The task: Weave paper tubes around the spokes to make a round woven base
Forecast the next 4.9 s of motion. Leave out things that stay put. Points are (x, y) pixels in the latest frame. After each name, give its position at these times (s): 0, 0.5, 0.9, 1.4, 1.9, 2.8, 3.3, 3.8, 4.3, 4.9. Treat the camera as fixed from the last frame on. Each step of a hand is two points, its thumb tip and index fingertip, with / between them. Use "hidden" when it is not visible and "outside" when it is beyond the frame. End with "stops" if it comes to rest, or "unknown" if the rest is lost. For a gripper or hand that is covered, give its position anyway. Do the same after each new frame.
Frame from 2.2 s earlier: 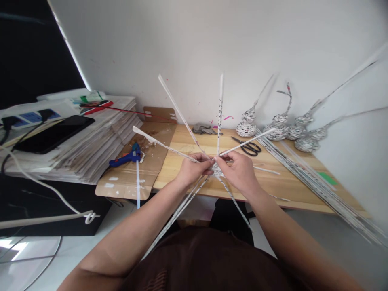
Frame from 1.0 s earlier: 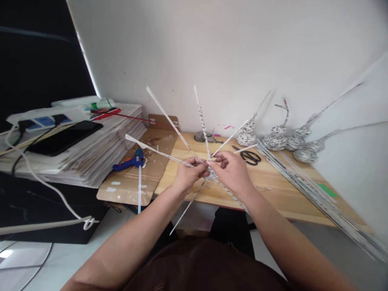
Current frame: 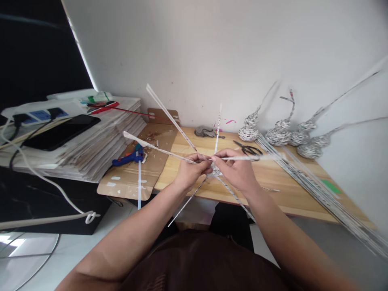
woven paper-tube base with radiating spokes: (216, 168) (217, 169) (220, 170) (221, 163) (217, 162) (226, 158) (224, 164) (224, 163) (225, 166) (221, 166)
left hand: (215, 160)/(210, 160) (215, 162)/(214, 160) (218, 161)/(215, 160) (217, 156)/(215, 154) (217, 154)/(213, 153) (215, 169)/(218, 187) (223, 159)/(218, 151) (224, 153)/(214, 157) (228, 158)/(219, 159) (223, 158)/(218, 160)
right hand: (215, 159)/(213, 158) (226, 164)/(218, 164) (227, 164)/(220, 163) (218, 170)/(218, 170) (218, 156)/(219, 160) (228, 147)/(227, 148) (221, 155)/(220, 155) (226, 153)/(225, 155) (226, 155)/(222, 155) (223, 157)/(224, 159)

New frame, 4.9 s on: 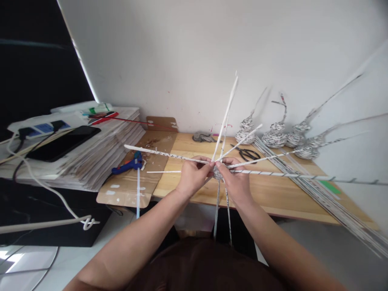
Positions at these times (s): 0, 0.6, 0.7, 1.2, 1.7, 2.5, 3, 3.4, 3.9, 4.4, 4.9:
left hand: (218, 162)/(213, 165) (215, 168)/(212, 169) (214, 168)/(212, 169) (212, 170)/(211, 170) (215, 165)/(210, 166) (218, 166)/(212, 166) (218, 166)/(212, 166) (219, 164)/(213, 165) (219, 166)/(213, 167) (217, 163)/(211, 163) (215, 164)/(212, 164)
right hand: (218, 162)/(219, 164) (213, 170)/(212, 169) (213, 171)/(211, 169) (210, 173)/(207, 171) (217, 163)/(218, 165) (217, 166)/(216, 164) (217, 165)/(219, 165) (220, 161)/(218, 163) (218, 163)/(218, 165) (218, 160)/(218, 166) (217, 160)/(219, 167)

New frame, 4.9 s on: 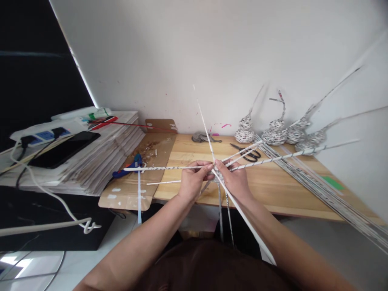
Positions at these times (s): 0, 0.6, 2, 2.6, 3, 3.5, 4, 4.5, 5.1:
woven paper-tube base with radiating spokes: (216, 173) (218, 174) (216, 172) (215, 172) (214, 169) (214, 168) (224, 161) (221, 165) (223, 166)
left hand: (214, 164)/(211, 164) (215, 167)/(209, 167) (216, 168)/(211, 166) (216, 162)/(209, 167) (212, 161)/(207, 164) (211, 161)/(209, 161) (211, 159)/(205, 152) (218, 158)/(211, 152) (225, 158)/(219, 158)
right hand: (216, 160)/(218, 167) (215, 162)/(218, 168) (218, 165)/(218, 167) (220, 162)/(220, 164) (217, 165)/(216, 161) (213, 158)/(212, 159) (224, 148)/(222, 151) (219, 158)/(218, 160) (222, 160)/(223, 166)

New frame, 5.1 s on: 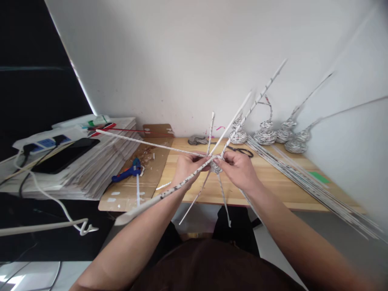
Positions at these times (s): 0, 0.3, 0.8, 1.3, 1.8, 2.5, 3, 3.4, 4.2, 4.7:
left hand: (216, 157)/(212, 157) (214, 157)/(213, 159) (212, 159)/(206, 160) (213, 162)/(206, 162) (212, 162)/(205, 161) (211, 165)/(205, 164) (211, 166)/(208, 166) (211, 165)/(206, 165) (208, 168)/(214, 166) (197, 159)/(197, 164)

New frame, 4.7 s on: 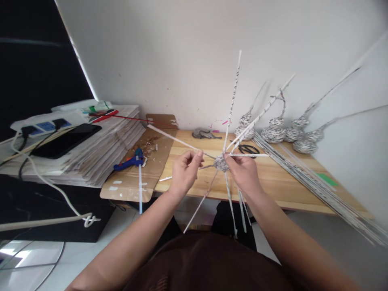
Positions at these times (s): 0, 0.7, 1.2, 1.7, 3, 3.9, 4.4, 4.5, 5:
woven paper-tube base with radiating spokes: (221, 163) (219, 166) (217, 166) (219, 166) (217, 166) (218, 168) (219, 167) (219, 167) (214, 153)
left hand: (204, 153)/(204, 158) (215, 163)/(217, 157) (215, 156)/(210, 158) (214, 157)/(210, 159) (218, 158)/(215, 158) (218, 160)/(216, 159) (218, 158)/(217, 157) (217, 159)/(217, 159) (213, 143)/(207, 146)
right hand: (223, 154)/(221, 158) (219, 160)/(218, 163) (217, 159)/(216, 159) (218, 158)/(219, 160) (221, 162)/(215, 158) (220, 160)/(223, 159) (225, 159)/(227, 163) (224, 160)/(226, 162) (226, 166)/(229, 157)

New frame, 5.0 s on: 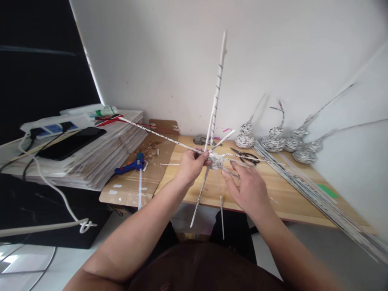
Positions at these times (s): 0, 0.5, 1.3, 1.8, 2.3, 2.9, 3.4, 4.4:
woven paper-tube base with radiating spokes: (215, 161) (221, 166) (221, 173) (227, 174) (226, 173) stops
left hand: (214, 151)/(209, 154) (222, 155)/(217, 156) (224, 164)/(219, 163) (226, 163)/(218, 163) (221, 167)/(226, 165) (220, 163)/(216, 163) (225, 164)/(220, 164) (226, 158)/(221, 159)
right hand: (227, 174)/(229, 166) (224, 162)/(223, 163) (222, 165)/(221, 161) (226, 162)/(226, 165) (226, 163)/(225, 164) (228, 162)/(224, 160) (225, 163)/(222, 162) (225, 162)/(222, 165)

